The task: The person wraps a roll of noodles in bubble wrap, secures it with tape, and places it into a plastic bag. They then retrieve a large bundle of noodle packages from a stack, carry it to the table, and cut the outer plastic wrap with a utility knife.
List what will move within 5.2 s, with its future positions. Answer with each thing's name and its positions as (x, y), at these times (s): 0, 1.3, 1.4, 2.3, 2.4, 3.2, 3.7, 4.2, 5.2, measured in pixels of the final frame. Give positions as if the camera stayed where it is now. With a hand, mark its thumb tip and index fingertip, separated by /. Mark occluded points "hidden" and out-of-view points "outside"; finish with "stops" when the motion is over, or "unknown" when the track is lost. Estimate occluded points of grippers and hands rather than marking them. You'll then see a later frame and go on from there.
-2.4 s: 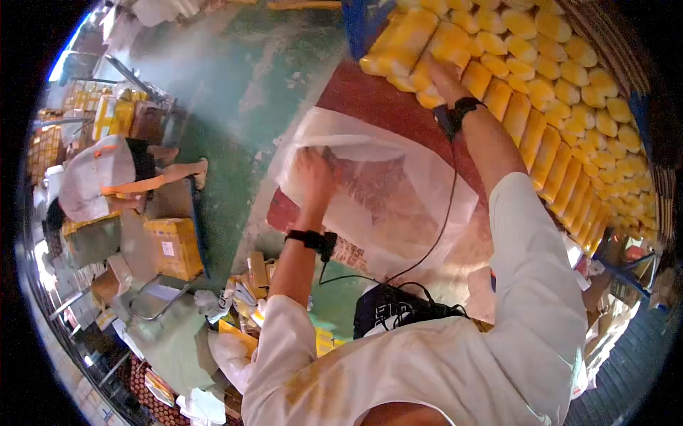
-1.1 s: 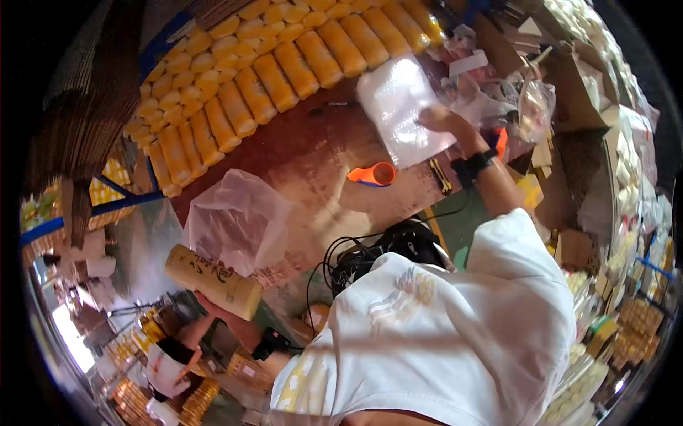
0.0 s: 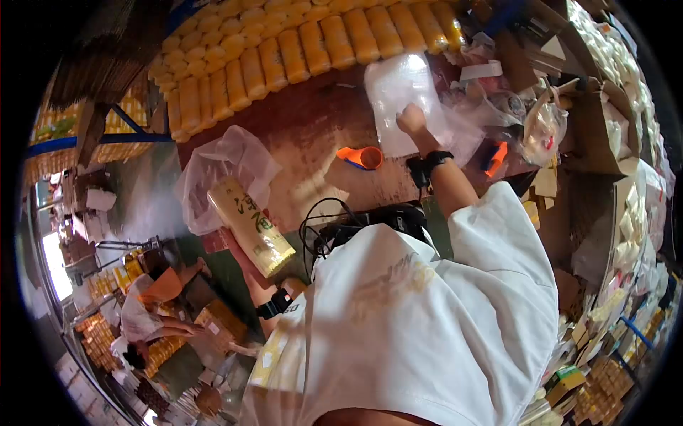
tan paper-wrapped noodle roll: (251, 226) (276, 212) (279, 205) (278, 207) (278, 209) (271, 181) (288, 198) (280, 210) (300, 213)
clear bubble wrap pouch: (406, 104) (282, 147) (272, 130) (313, 163) (283, 145) (271, 132) (273, 162) (287, 195) (297, 204)
left hand: (224, 230)/(250, 208) (283, 217)/(283, 188) (287, 211)/(281, 185) (281, 216)/(281, 185) (283, 215)/(281, 186) (276, 178)/(261, 154) (263, 192)/(273, 179) (280, 211)/(274, 192) (285, 216)/(291, 205)
right hand: (398, 113)/(405, 113) (297, 133)/(300, 132) (287, 138)/(290, 131) (308, 137)/(314, 142) (292, 157)/(298, 151) (293, 175)/(296, 183) (275, 166)/(273, 168) (280, 197)/(296, 195) (305, 191)/(294, 179)

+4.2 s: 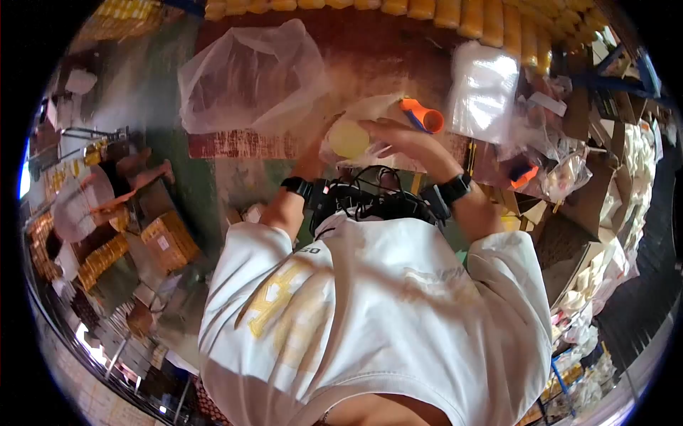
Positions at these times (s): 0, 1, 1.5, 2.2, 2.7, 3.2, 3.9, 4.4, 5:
tan paper-wrapped noodle roll: (349, 138) (356, 149) (362, 157) (374, 152) (368, 136) (374, 136) (367, 135) (365, 116) (357, 117)
clear bubble wrap pouch: (365, 126) (357, 138) (370, 151) (373, 149) (369, 141) (373, 143) (372, 142) (364, 118) (357, 117)
left hand: (355, 141)/(352, 115) (343, 146)/(346, 135) (347, 149)/(358, 143) (370, 154)/(364, 147) (347, 142)/(349, 139) (349, 142)/(347, 138) (367, 141)/(355, 134) (376, 116)/(352, 94) (369, 127)/(371, 106)
right hand: (361, 125)/(364, 128) (376, 128)/(364, 109) (373, 126)/(368, 130) (383, 133)/(374, 130) (398, 145)/(395, 143) (396, 137)/(406, 137) (366, 143)/(375, 125) (366, 139)/(373, 126) (408, 117)/(424, 118)

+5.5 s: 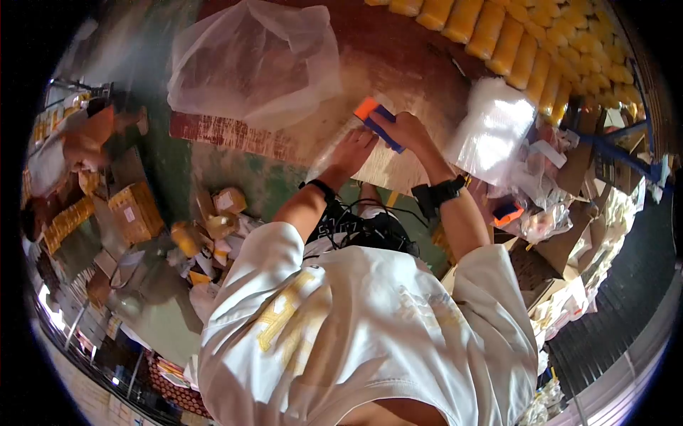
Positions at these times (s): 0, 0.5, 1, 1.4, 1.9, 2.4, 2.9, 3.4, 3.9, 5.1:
tan paper-wrapped noodle roll: (349, 147) (342, 144) (338, 138) (340, 139) (349, 140) (354, 129) (369, 138) (372, 130) (377, 133) (379, 122)
clear bubble wrap pouch: (347, 148) (340, 145) (337, 138) (338, 140) (347, 141) (354, 129) (369, 138) (372, 130) (377, 133) (379, 122)
orange and blue tape dispenser: (380, 124) (388, 130) (384, 131) (381, 130) (386, 140) (385, 139) (390, 137) (396, 143) (399, 143) (384, 146)
left hand: (370, 148)/(375, 137) (371, 142)/(363, 107) (368, 136)/(364, 105) (365, 141)/(353, 107) (379, 147)/(366, 117) (366, 148)/(361, 113) (377, 148)/(361, 115) (370, 138)/(366, 99) (375, 144)/(370, 108) (382, 133)/(372, 105)
right hand: (373, 116)/(390, 139) (381, 122)/(393, 142) (377, 120)/(390, 143) (370, 116)/(385, 142) (382, 126)/(393, 150) (381, 128)/(385, 151) (387, 127)/(392, 149) (392, 133)/(393, 156) (395, 135)/(396, 158) (382, 135)/(377, 150)

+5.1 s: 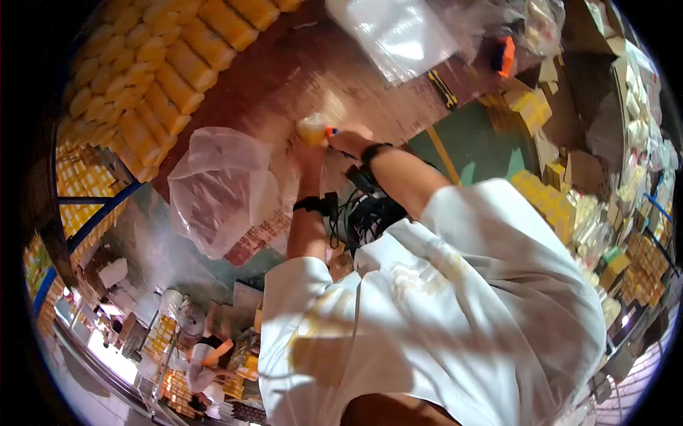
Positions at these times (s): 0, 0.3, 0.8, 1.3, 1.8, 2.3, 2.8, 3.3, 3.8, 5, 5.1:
tan paper-wrapped noodle roll: (313, 134) (310, 131) (315, 119) (318, 117) (319, 113) (308, 113) (310, 114) (311, 116) (308, 120) (306, 116) (301, 116)
clear bubble wrap pouch: (313, 134) (310, 131) (314, 121) (317, 122) (319, 113) (308, 113) (310, 114) (311, 116) (308, 120) (306, 116) (301, 116)
orange and blue tape dispenser: (338, 140) (344, 135) (364, 123) (326, 152) (322, 151) (320, 148) (334, 142) (322, 143) (327, 149) (310, 149) (308, 148)
left hand: (325, 137)/(295, 132) (325, 131)/(306, 120) (324, 144)/(306, 134) (337, 172)/(329, 168) (321, 147)/(295, 144) (322, 153)/(295, 137) (325, 154)/(292, 142) (330, 159)/(318, 150) (318, 161)/(305, 155) (321, 153)/(294, 142) (321, 152)/(287, 146)
right hand: (327, 137)/(340, 146) (338, 131)/(349, 144) (358, 116)/(369, 133) (310, 152)/(334, 155) (309, 149)/(332, 155) (307, 149)/(333, 152) (327, 144)/(346, 147) (329, 157)/(323, 132) (320, 147)/(344, 148) (298, 148)/(329, 150) (297, 148)/(327, 149)

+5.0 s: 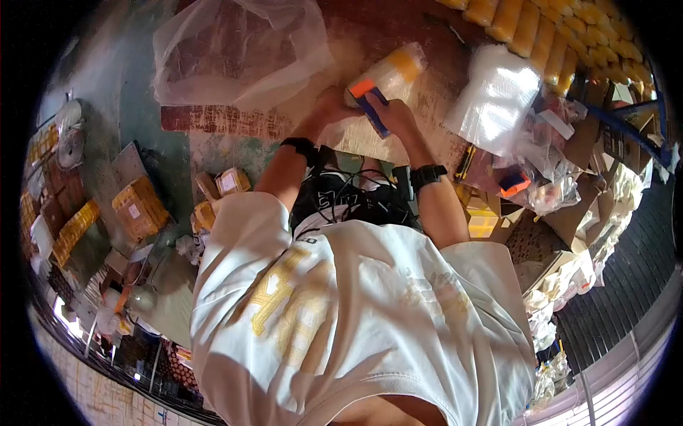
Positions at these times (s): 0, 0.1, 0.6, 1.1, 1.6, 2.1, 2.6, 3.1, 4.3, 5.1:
tan paper-wrapped noodle roll: (384, 79) (385, 76) (390, 85) (391, 83) (396, 86) (394, 86) (386, 77) (379, 78) (371, 71) (366, 68)
clear bubble wrap pouch: (384, 79) (385, 76) (390, 85) (391, 83) (396, 86) (394, 86) (386, 75) (379, 78) (371, 71) (366, 68)
orange and blue tape dispenser: (370, 105) (370, 102) (370, 103) (370, 105) (370, 107) (374, 108) (380, 115) (374, 108) (370, 110) (377, 114)
left hand: (360, 114)/(348, 81) (363, 113)/(344, 79) (362, 116)/(353, 87) (366, 122)/(349, 90) (368, 121)/(350, 93) (367, 125)/(349, 91) (377, 130)/(350, 95) (357, 116)/(348, 88) (363, 117)/(337, 88) (357, 112)/(353, 79)

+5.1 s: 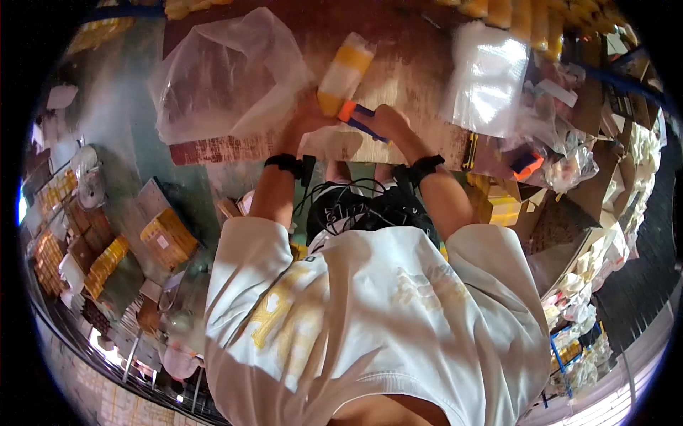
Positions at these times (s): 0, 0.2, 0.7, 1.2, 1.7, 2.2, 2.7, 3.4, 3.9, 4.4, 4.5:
tan paper-wrapped noodle roll: (344, 77) (350, 78) (358, 78) (351, 114) (350, 115) (357, 120) (381, 115) (369, 124) (370, 133) (357, 128) (362, 129)
clear bubble wrap pouch: (344, 77) (350, 78) (358, 78) (350, 116) (350, 115) (357, 120) (381, 115) (369, 124) (370, 133) (357, 128) (362, 129)
orange and blue tape dispenser: (362, 119) (368, 123) (377, 121) (426, 105) (443, 131) stops
left hand: (343, 122)/(335, 89) (349, 113)/(335, 90) (362, 111)/(347, 100) (374, 118)/(368, 100) (321, 113)/(354, 106) (357, 129)/(386, 102) (375, 120)/(395, 100) (356, 102)/(356, 90) (349, 120)/(346, 110) (336, 114)/(336, 108) (339, 113)/(339, 109)
right hand: (353, 115)/(376, 132) (359, 118)/(380, 134) (376, 114)/(382, 125) (416, 104)/(421, 96) (343, 151)/(343, 140) (345, 148)/(332, 138) (347, 136)/(346, 129) (392, 134)/(387, 126) (388, 137)/(386, 133) (384, 130)/(382, 118) (384, 122)/(384, 113)

